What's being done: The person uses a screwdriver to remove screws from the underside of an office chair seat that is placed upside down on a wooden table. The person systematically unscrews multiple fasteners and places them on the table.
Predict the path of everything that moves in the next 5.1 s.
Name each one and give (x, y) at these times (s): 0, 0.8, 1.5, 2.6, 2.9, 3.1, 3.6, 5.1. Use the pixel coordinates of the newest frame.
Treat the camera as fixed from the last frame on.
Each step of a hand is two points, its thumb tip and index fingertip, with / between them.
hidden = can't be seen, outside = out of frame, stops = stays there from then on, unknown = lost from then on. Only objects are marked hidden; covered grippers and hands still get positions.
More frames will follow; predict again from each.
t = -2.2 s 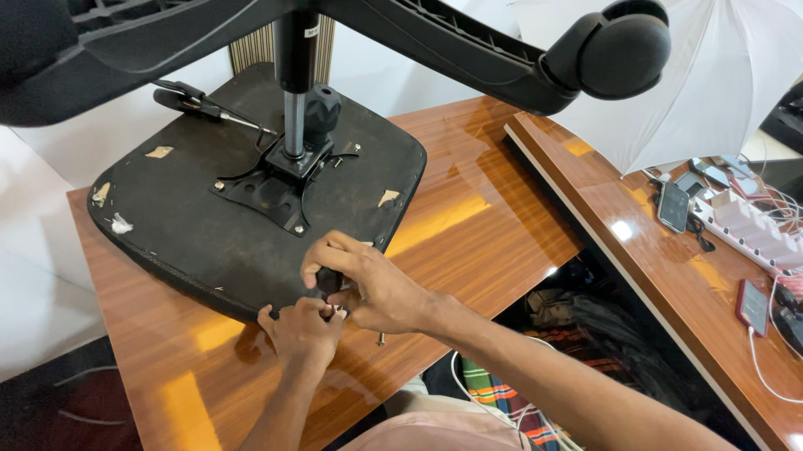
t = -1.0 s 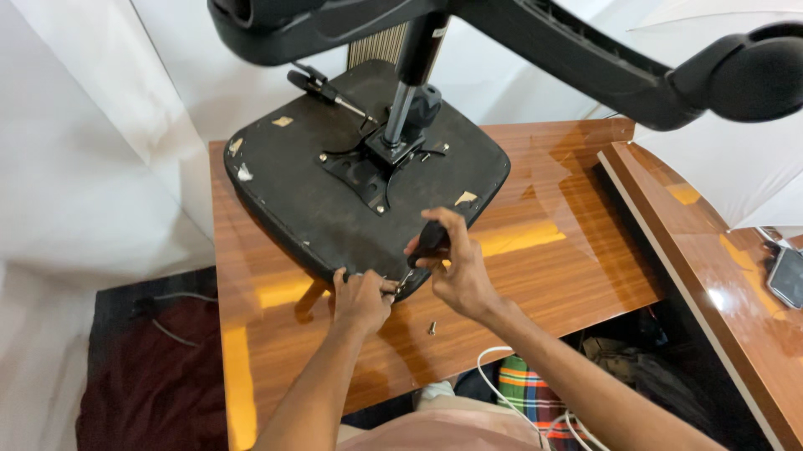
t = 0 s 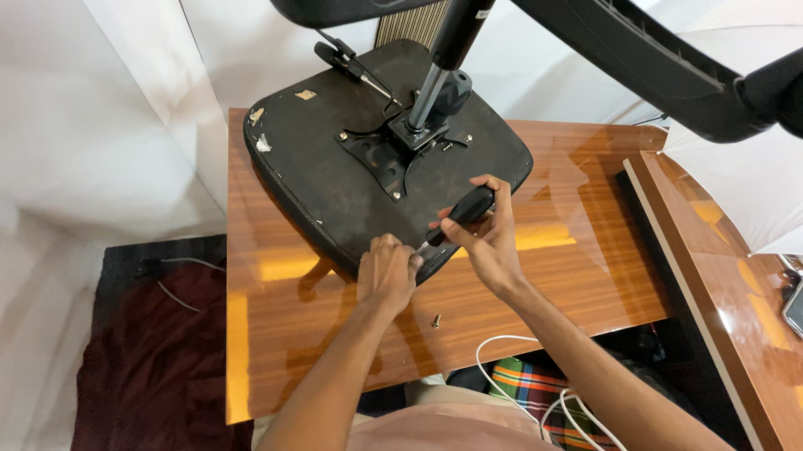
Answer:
black-handled screwdriver: (457, 219) (427, 221) (429, 227) (440, 228) (455, 226) (461, 226) (457, 237) (444, 248)
left hand: (419, 256)/(411, 253) (414, 247)/(416, 251) (414, 255)/(416, 261) (425, 256)/(428, 264) (440, 256)/(436, 257) (398, 268)/(395, 247) (405, 279)/(405, 269) (409, 277)/(403, 274)
right hand: (447, 222)/(471, 182) (668, 155)/(673, 90) (719, 128)/(741, 50) (575, 203)/(592, 146) (456, 227)/(467, 192) (461, 230)/(474, 199) (462, 241)/(470, 218) (435, 255)/(446, 228)

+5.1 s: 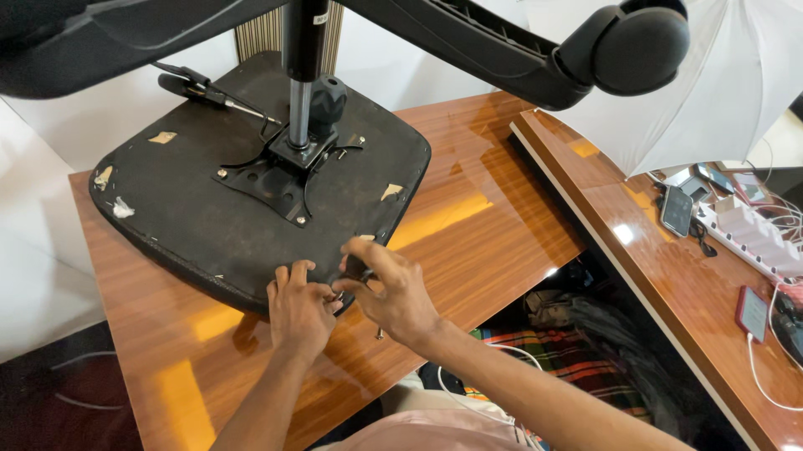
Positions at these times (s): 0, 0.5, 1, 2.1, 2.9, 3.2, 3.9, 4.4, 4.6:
black office chair: (296, 153) (296, 153) (296, 153) (296, 153) (296, 153) (296, 153) (301, 155) (236, 162) (255, 161)
black-handled screwdriver: (353, 272) (330, 279) (335, 284) (356, 256) (430, 210) (425, 236) (440, 230) (430, 206) (422, 179)
left hand: (338, 303)/(332, 302) (338, 306)/(345, 298) (332, 305)/(329, 309) (327, 322)/(336, 297) (333, 318)/(306, 315) (263, 283)/(221, 290) (301, 288)/(253, 301) (144, 300)/(107, 309) (159, 291)/(125, 299)
right hand: (348, 281)/(347, 253) (334, 296)/(316, 263) (333, 298)/(329, 262) (356, 270)/(351, 219) (423, 211)/(452, 173) (419, 241)/(431, 191) (434, 224)/(442, 189) (429, 208)/(443, 191) (430, 181)/(442, 166)

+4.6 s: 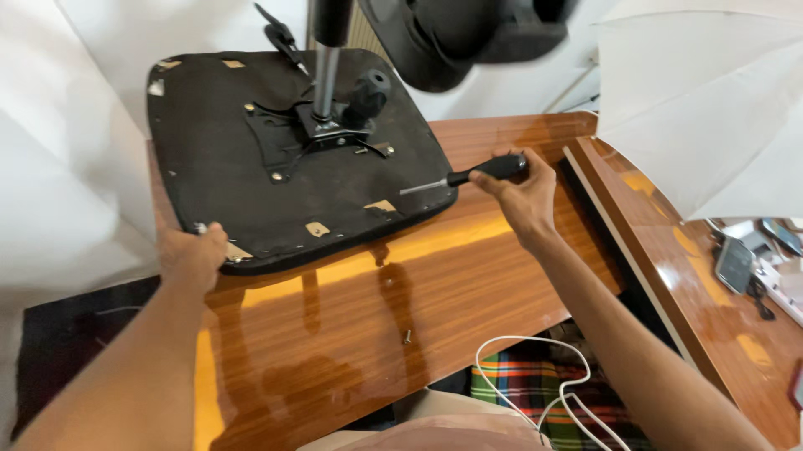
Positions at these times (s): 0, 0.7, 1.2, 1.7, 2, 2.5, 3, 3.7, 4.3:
black office chair: (322, 127) (367, 127) (345, 122) (362, 132) (363, 132) (379, 121) (340, 144) (362, 141) (357, 140)
black-handled screwdriver: (473, 174) (496, 212) (485, 243) (496, 211) (501, 215) (521, 229) (493, 201) (453, 143) (461, 150)
left hand: (213, 224)/(184, 225) (276, 223)/(258, 223) (269, 229)/(266, 230) (284, 241)/(247, 230) (282, 241)/(266, 227) (272, 220)/(254, 212) (402, 44)/(488, 77) (655, 71)/(594, 95) (378, 270)/(373, 258)
right hand: (481, 177)/(497, 165) (462, 188)/(480, 193) (452, 222)/(466, 222) (467, 177)/(480, 189) (464, 190)/(480, 193) (485, 199)/(503, 208) (484, 142)/(475, 151) (461, 140)/(475, 129) (476, 143)/(489, 134)

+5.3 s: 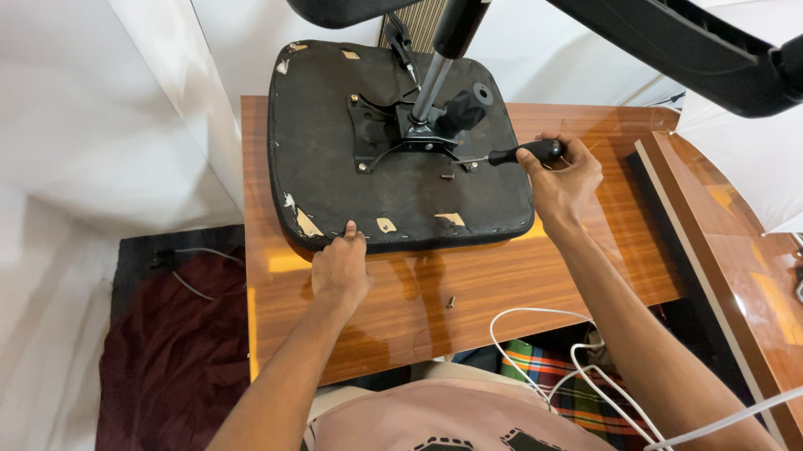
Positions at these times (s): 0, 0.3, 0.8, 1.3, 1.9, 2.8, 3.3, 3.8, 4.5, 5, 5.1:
black-handled screwdriver: (511, 155) (508, 168) (497, 218) (483, 228) (479, 243) (410, 209) (444, 206) (457, 178) (429, 181) (417, 189) (416, 188)
small metal screw: (448, 177) (448, 177) (448, 177) (430, 191) (408, 208) (376, 217) (376, 225) (384, 225) (381, 223) (386, 220) (389, 220)
left hand: (358, 271)/(355, 236) (364, 253)/(350, 242) (360, 221)/(364, 229) (359, 227)/(365, 225) (356, 231)/(363, 230) (383, 219)/(384, 209) (378, 229)/(380, 223) (385, 231)/(380, 224) stops
right hand: (522, 152)/(539, 144) (526, 163)/(541, 153) (451, 181)/(447, 159) (448, 183)/(450, 168) (417, 208)/(419, 198) (389, 214)/(393, 202) (439, 180)/(439, 158) (463, 157)/(479, 136) (428, 171)/(444, 147) (397, 195)/(412, 165) (409, 202)/(413, 160)

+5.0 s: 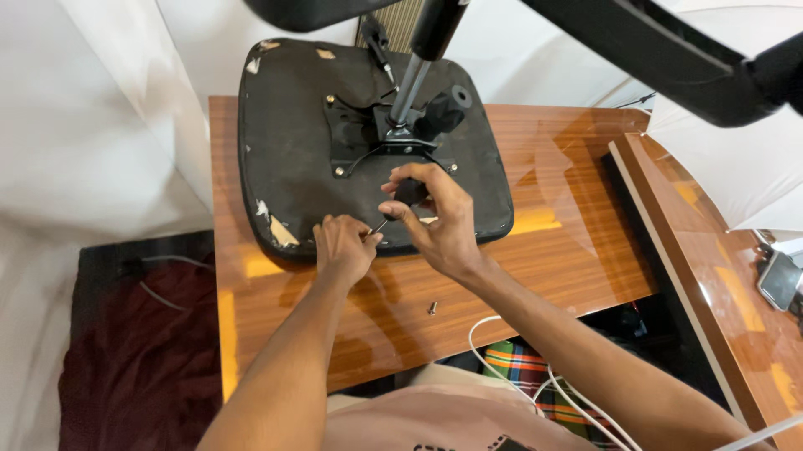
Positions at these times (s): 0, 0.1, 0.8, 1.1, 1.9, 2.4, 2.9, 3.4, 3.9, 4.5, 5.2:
black-handled screwdriver: (403, 200) (401, 199) (414, 201) (424, 197) (437, 186) (436, 188) (438, 188) (436, 190) (437, 188) (438, 182) (412, 184)
left hand: (378, 237)/(367, 237) (376, 237)/(368, 238) (368, 249)/(371, 241) (371, 243)/(372, 238) (371, 232)/(369, 225) (368, 236)/(368, 232) (363, 242)/(367, 234) (365, 241)/(379, 226) (364, 239)/(368, 231) (371, 234)/(366, 231) (363, 231)/(366, 225)
right hand: (382, 207)/(397, 175) (394, 213)/(398, 171) (403, 211)/(419, 167) (415, 206)/(434, 160) (428, 194)/(457, 143) (428, 194)/(455, 143) (428, 196)/(456, 144) (427, 196)/(456, 145) (427, 195)/(456, 144) (436, 185)/(462, 140) (406, 187)/(427, 142)

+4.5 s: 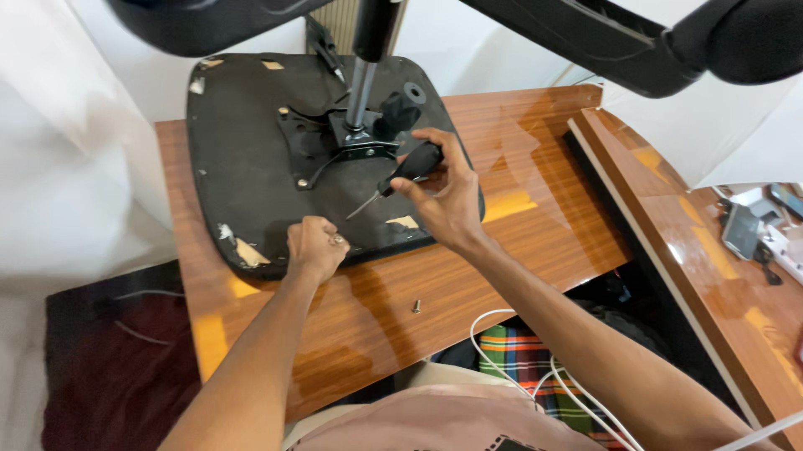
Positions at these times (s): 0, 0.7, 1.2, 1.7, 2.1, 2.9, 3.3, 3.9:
black-handled screwdriver: (397, 179) (370, 184) (356, 184) (358, 188) (352, 178) (336, 183) (349, 183) (350, 195)
right hand: (394, 183)/(416, 134) (364, 187)/(380, 139) (347, 198)/(350, 150) (336, 197)/(355, 158) (358, 188)/(344, 152) (353, 189)/(320, 156) (362, 193)/(350, 166) (362, 201)/(351, 185)

